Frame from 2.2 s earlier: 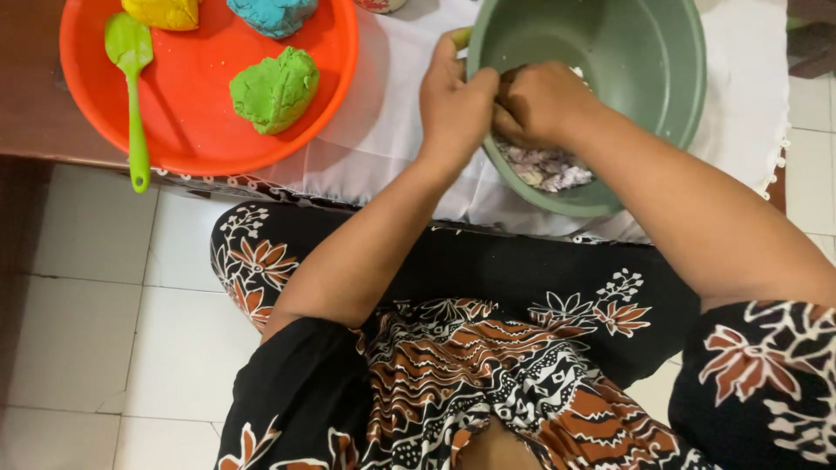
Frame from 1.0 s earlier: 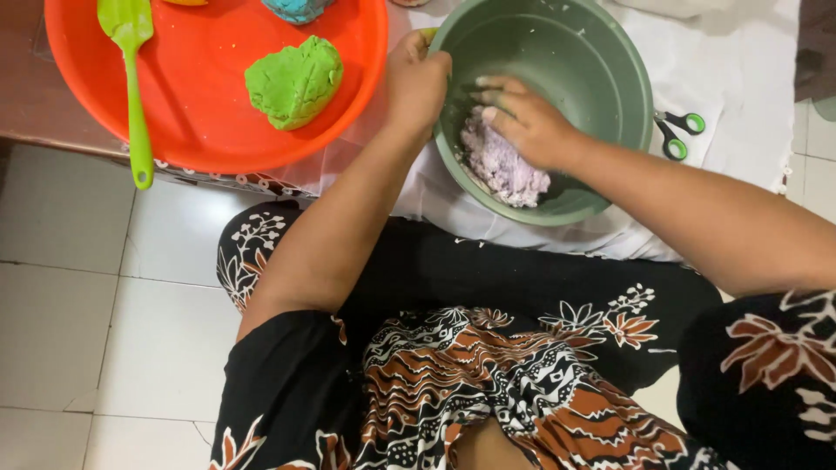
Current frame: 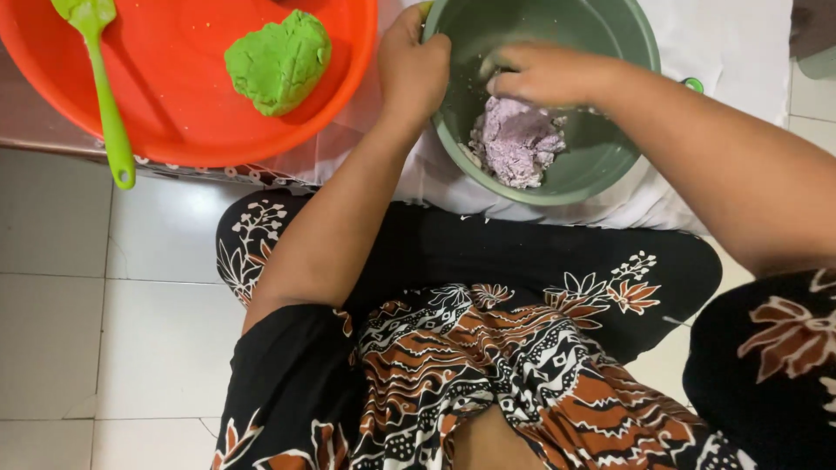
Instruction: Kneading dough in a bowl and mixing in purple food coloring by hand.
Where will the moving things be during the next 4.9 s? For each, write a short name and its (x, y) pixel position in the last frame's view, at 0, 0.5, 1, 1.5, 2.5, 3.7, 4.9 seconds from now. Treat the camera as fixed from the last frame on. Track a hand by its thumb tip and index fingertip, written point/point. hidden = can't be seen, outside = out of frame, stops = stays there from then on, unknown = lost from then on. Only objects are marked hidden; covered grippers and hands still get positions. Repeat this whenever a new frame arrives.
green plastic bowl: (541, 85) (554, 83) (554, 77) (560, 86) (560, 92) (556, 82) (645, 69)
light purple dough: (517, 140) (514, 166) (519, 135) (524, 155) (516, 168) (528, 148) (541, 110)
left hand: (435, 43)/(443, 7) (449, 65)/(451, 24) (449, 65)/(447, 33) (459, 88)/(458, 47) (460, 73)/(459, 45) (470, 80)/(466, 44) (527, 126)/(524, 67)
right hand: (498, 87)/(491, 78) (460, 135)/(477, 139) (484, 74)/(514, 75) (478, 155)/(496, 151) (468, 108)/(460, 101) (486, 142)/(493, 139) (596, 44)/(593, 47)

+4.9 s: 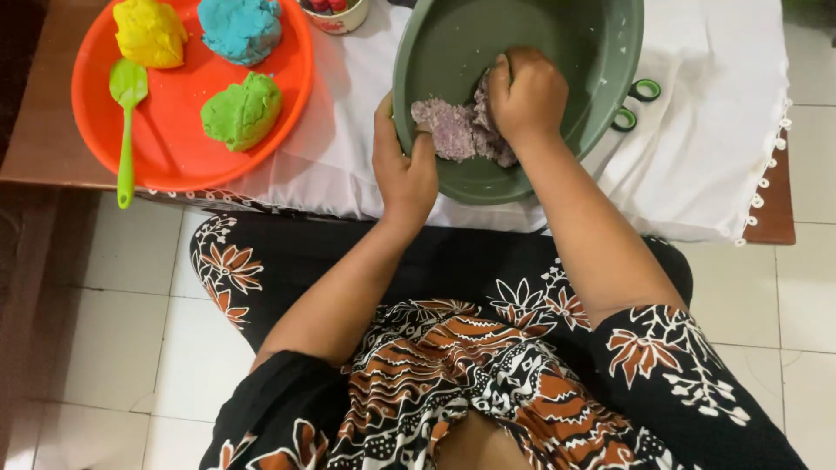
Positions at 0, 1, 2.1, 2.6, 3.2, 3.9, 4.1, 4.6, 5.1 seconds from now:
green plastic bowl: (519, 76) (485, 83) (458, 84) (464, 84) (473, 88) (448, 83) (459, 86) (474, 98) (479, 98)
light purple dough: (468, 128) (437, 142) (449, 153) (448, 148) (446, 149) (465, 174) (461, 168) (459, 163) (456, 155)
left hand: (422, 139)/(401, 89) (395, 87)/(390, 56) (383, 91)/(376, 60) (387, 86)/(383, 56) (387, 91)/(384, 62) (386, 88)/(393, 75) (385, 87)/(391, 68) stops
right hand: (501, 62)/(507, 66) (430, 111)/(423, 87) (421, 108)/(435, 98) (433, 124)/(441, 91) (412, 132)/(429, 92) (431, 123)/(445, 128) (419, 101)/(432, 113) (426, 135)/(434, 107) (452, 169)/(457, 102)

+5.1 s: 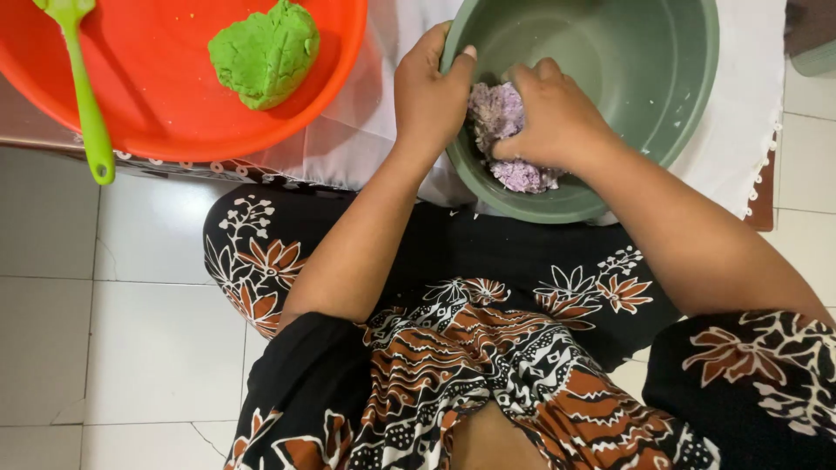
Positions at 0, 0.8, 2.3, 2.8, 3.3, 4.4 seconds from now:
green plastic bowl: (581, 85) (581, 80) (571, 86) (550, 76) (585, 113) (574, 87)
light purple dough: (509, 138) (525, 162) (528, 171) (519, 121) (536, 196) (538, 190)
left hand: (465, 59)/(467, 27) (477, 50)/(480, 26) (482, 56)/(483, 37) (459, 53)/(452, 27) (508, 101)/(504, 78) (488, 83)/(488, 53)
right hand: (506, 154)/(515, 77) (477, 116)/(472, 105) (483, 127)/(499, 129) (503, 63)/(499, 64) (495, 114)/(504, 131) (491, 153)/(509, 143)

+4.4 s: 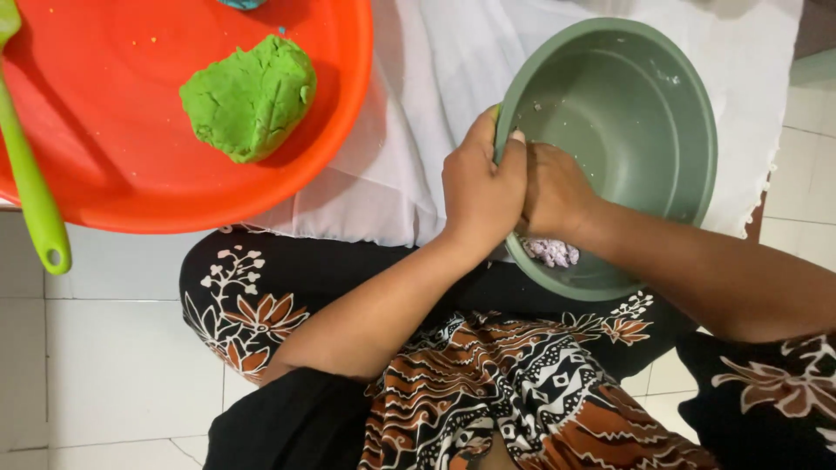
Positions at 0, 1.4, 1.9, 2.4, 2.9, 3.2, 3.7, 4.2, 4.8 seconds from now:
green plastic bowl: (606, 158) (582, 150) (569, 168) (574, 210) (544, 152) (558, 174) (562, 147) (551, 145) (558, 142)
light purple dough: (549, 235) (501, 151) (495, 185) (504, 228) (504, 182) (504, 219) (505, 189) (504, 179) (504, 196)
left hand: (513, 145)/(511, 108) (480, 107)/(488, 88) (479, 124)/(481, 94) (509, 170)/(500, 137) (464, 106)/(468, 85) (490, 138)/(489, 105) (477, 110)/(474, 80) (464, 108)/(468, 84) (472, 122)/(468, 96)
right hand: (500, 195)/(518, 182) (516, 112)/(527, 74) (502, 142)/(488, 113) (504, 147)/(502, 157) (508, 144)/(497, 130) (503, 206)/(501, 191) (482, 137)/(495, 154) (505, 143)/(484, 126) (470, 120)/(470, 126)

